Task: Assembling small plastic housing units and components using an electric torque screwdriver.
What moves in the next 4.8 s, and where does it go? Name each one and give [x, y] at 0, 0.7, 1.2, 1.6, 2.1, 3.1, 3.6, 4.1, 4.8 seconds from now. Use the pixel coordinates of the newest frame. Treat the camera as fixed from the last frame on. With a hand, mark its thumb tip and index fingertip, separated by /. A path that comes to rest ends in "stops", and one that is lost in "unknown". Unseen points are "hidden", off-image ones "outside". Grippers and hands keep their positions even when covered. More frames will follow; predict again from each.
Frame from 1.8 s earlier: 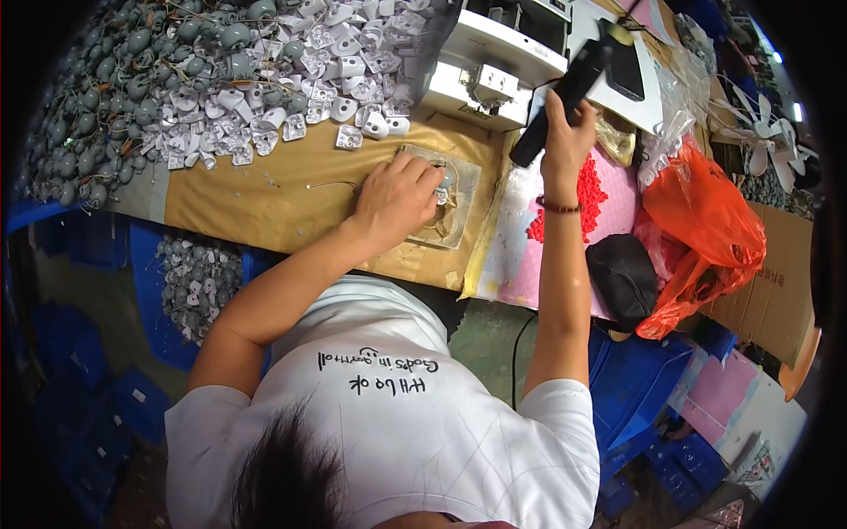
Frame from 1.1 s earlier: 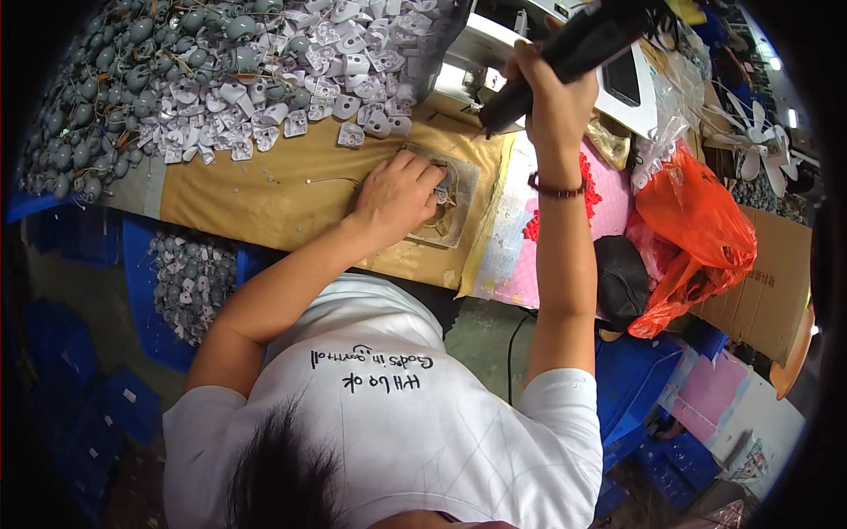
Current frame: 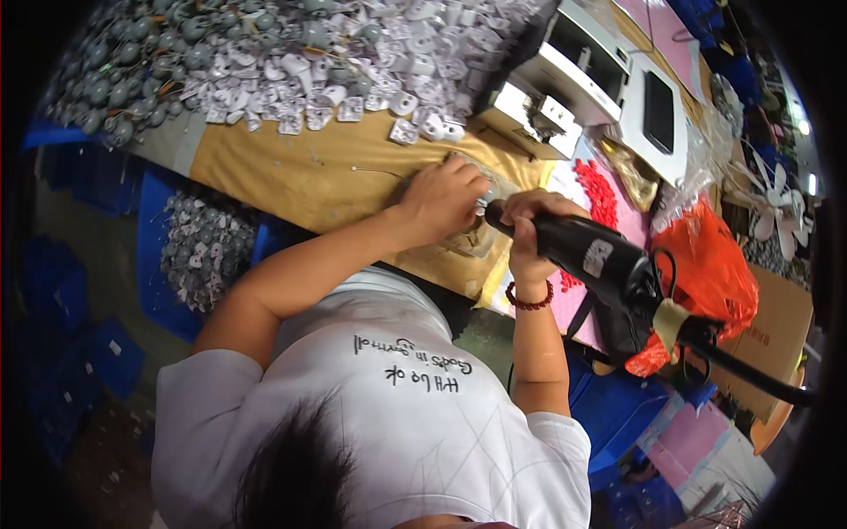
black electric screwdriver: [580, 247] [583, 229] [607, 150] stops
white plastic housing: hidden hidden hidden hidden hidden [449, 183] [474, 206] [469, 200] [480, 206]
small red plastic insert: hidden hidden hidden hidden hidden hidden [528, 207] [511, 208] [482, 210]
left hand: [469, 209]/[485, 190] [477, 209]/[484, 188] [469, 210]/[480, 191] [468, 212]/[481, 197] [232, 214]/[240, 196] [446, 190]/[451, 173] [463, 214]/[478, 194] [370, 116]/[381, 96] [432, 32]/[430, 25]
right hand: [508, 218]/[549, 201] [527, 206]/[556, 192] [608, 188]/[624, 177] [511, 180]/[513, 174] [506, 203]/[499, 197] [571, 203]/[574, 193] [521, 212]/[528, 205] [468, 215]/[475, 207] [519, 201]/[537, 179]

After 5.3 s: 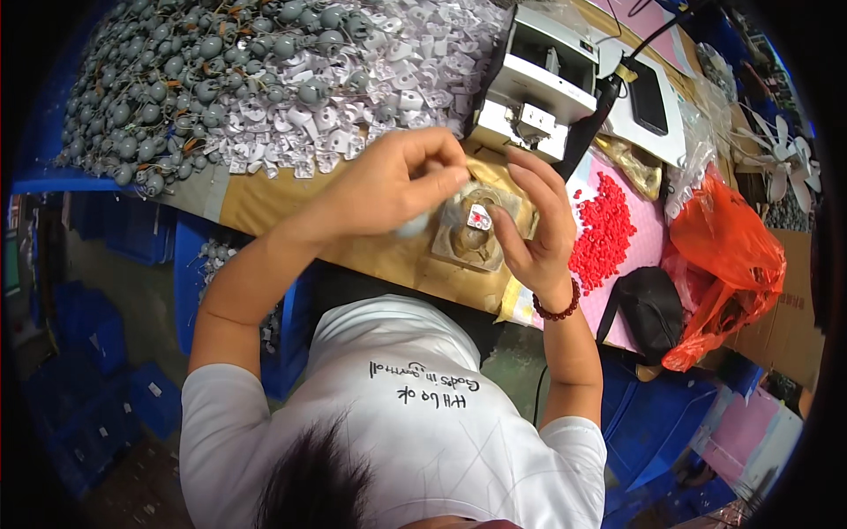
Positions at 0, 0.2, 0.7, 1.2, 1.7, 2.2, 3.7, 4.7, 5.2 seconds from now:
black electric screwdriver: [586, 128] [586, 128] [586, 128] [586, 128] [586, 128] [586, 128] [629, 84] [582, 192] [563, 230]
gray wired plastic bulb: [413, 222] [443, 245] [448, 251] [488, 246] [523, 241] [500, 210] [488, 218] [487, 212] [490, 209]
left hand: [463, 176]/[459, 180] [475, 207]/[489, 213] [457, 259]/[464, 243] [451, 241]/[473, 217] [459, 237]/[476, 219] [457, 237]/[473, 223] [475, 225]/[486, 205] stops
right hand: [493, 205]/[509, 170] [498, 222]/[498, 199] [487, 237]/[479, 217] [491, 248]/[482, 224] [521, 250]/[527, 229] [501, 221]/[503, 202] [576, 72]/[603, 54] [505, 198]/[540, 155] [496, 224]/[531, 199]

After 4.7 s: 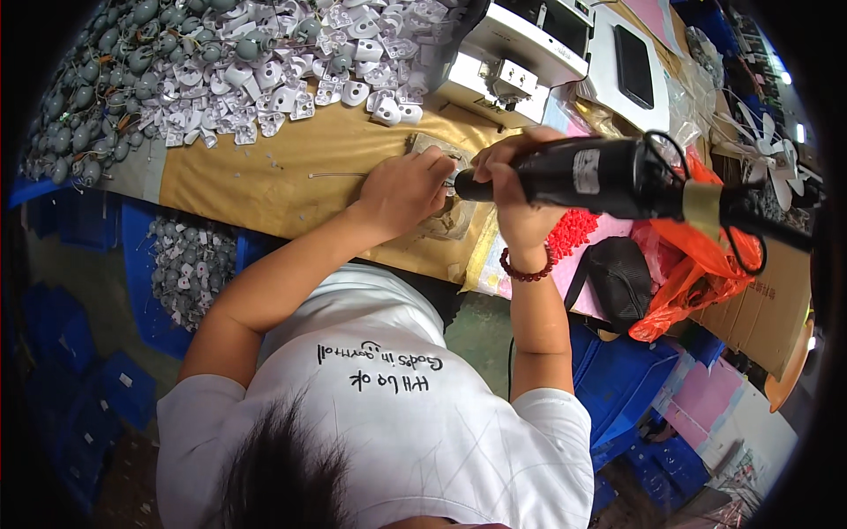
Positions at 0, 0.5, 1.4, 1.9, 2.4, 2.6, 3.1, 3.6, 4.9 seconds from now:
black electric screwdriver: [576, 173] [556, 221] [568, 100] stops
white plastic housing: hidden hidden hidden hidden hidden hidden [389, 158] [445, 188] [444, 184]
small red plastic insert: hidden hidden hidden hidden hidden hidden [548, 162] [451, 188] [443, 184]
left hand: [438, 190]/[445, 171] [440, 193]/[445, 174] [438, 197]/[448, 171] [423, 190]/[434, 163] [181, 184]/[182, 160] [345, 134]/[340, 109] [380, 168]/[389, 150] [431, 197]/[448, 175] outside
right hand: [478, 168]/[523, 122] [466, 198]/[511, 172] [550, 147]/[568, 130] [473, 140]/[472, 136] [550, 163]/[554, 153] [553, 162]/[555, 150] [549, 170]/[550, 163] [457, 192]/[465, 189] [483, 181]/[483, 171]

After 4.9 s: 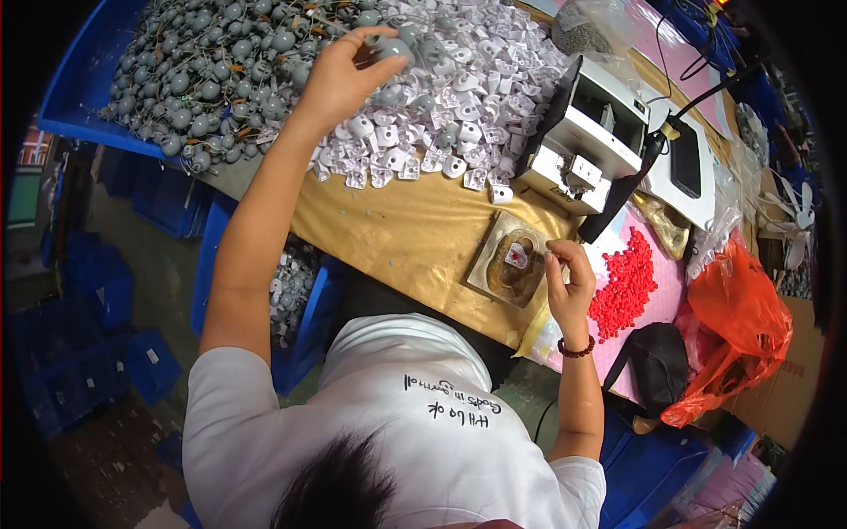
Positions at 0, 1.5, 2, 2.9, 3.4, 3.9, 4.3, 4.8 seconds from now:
gray wired plastic bulb: [393, 53] [503, 214] [491, 192] [473, 205] [432, 188] [461, 149] [450, 86] [431, 157]
gray wired plastic bulb: hidden hidden hidden hidden [458, 226] [490, 184] [455, 217] [486, 288]
gray wired plastic bulb: hidden hidden hidden hidden [465, 209] [438, 182] stops
gray wired plastic bulb: hidden hidden hidden [451, 239] [451, 241] [475, 210] stops
left hand: [405, 65]/[405, 39] [495, 245]/[546, 200] [497, 209]/[530, 166] [460, 223]/[491, 184] [417, 203]/[446, 167] [444, 158]/[462, 126] [442, 86]/[441, 68] [500, 321]/[519, 260]
right hand: [551, 258]/[552, 250] [549, 244]/[551, 238] [545, 248]/[547, 243] [529, 232]/[535, 219] [493, 221]/[487, 203] [508, 188]/[506, 179] [497, 239]/[491, 233] [532, 265]/[534, 262]

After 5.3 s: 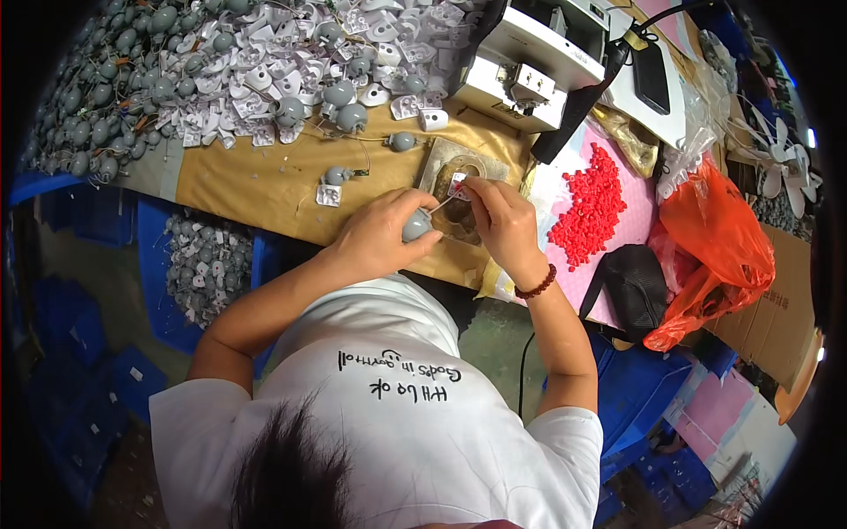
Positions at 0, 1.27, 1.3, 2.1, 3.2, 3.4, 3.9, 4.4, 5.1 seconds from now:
black electric screwdriver: [578, 106] [578, 106] [578, 106] [578, 106] [640, 50] [590, 58] [601, 159] [597, 176] [589, 182]
gray wired plastic bulb: [417, 226] [517, 212] [523, 210] [472, 176] stops
left hand: [433, 236]/[434, 204] [447, 209]/[462, 191] [446, 209]/[462, 192] [446, 203]/[453, 191] [461, 196]/[466, 173] stops
right hand: [471, 196]/[469, 185] [510, 220]/[516, 204] [512, 216]/[519, 201] [470, 188]/[482, 155] [569, 33]/[602, 20] [534, 56]/[570, 27] [506, 153]/[583, 102] [498, 167]/[580, 112] [494, 169]/[538, 129]

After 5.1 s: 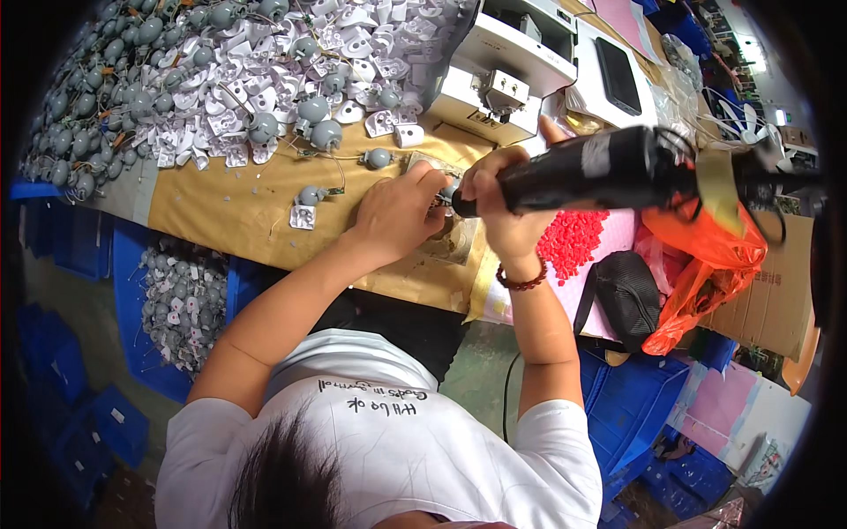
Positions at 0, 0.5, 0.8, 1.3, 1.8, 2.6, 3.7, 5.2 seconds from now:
black electric screwdriver: [576, 173] [552, 112] stops
gray wired plastic bulb: [312, 108] [312, 108] [312, 108] [312, 108] [312, 108] hidden hidden [483, 220]
gray wired plastic bulb: [449, 190] [452, 201] [434, 230] hidden hidden hidden hidden hidden
white plastic housing: [303, 217] [303, 217] [303, 217] [303, 217] [404, 246] [441, 201] stops
small red plastic insert: hidden hidden hidden hidden [536, 182] [440, 202] [439, 204] hidden
left hand: [436, 213]/[441, 185] [441, 216]/[449, 195] [415, 246]/[428, 221] [260, 240]/[247, 226] [392, 265]/[395, 254] [333, 156]/[335, 151] [417, 241]/[420, 220] [420, 227]/[434, 202]
right hand: [476, 174]/[517, 129] [468, 194]/[479, 176] [467, 178]/[464, 174] [555, 195]/[552, 186] [534, 191]/[538, 184] [444, 217]/[447, 200] [458, 215]/[445, 196] [471, 229]/[475, 209]

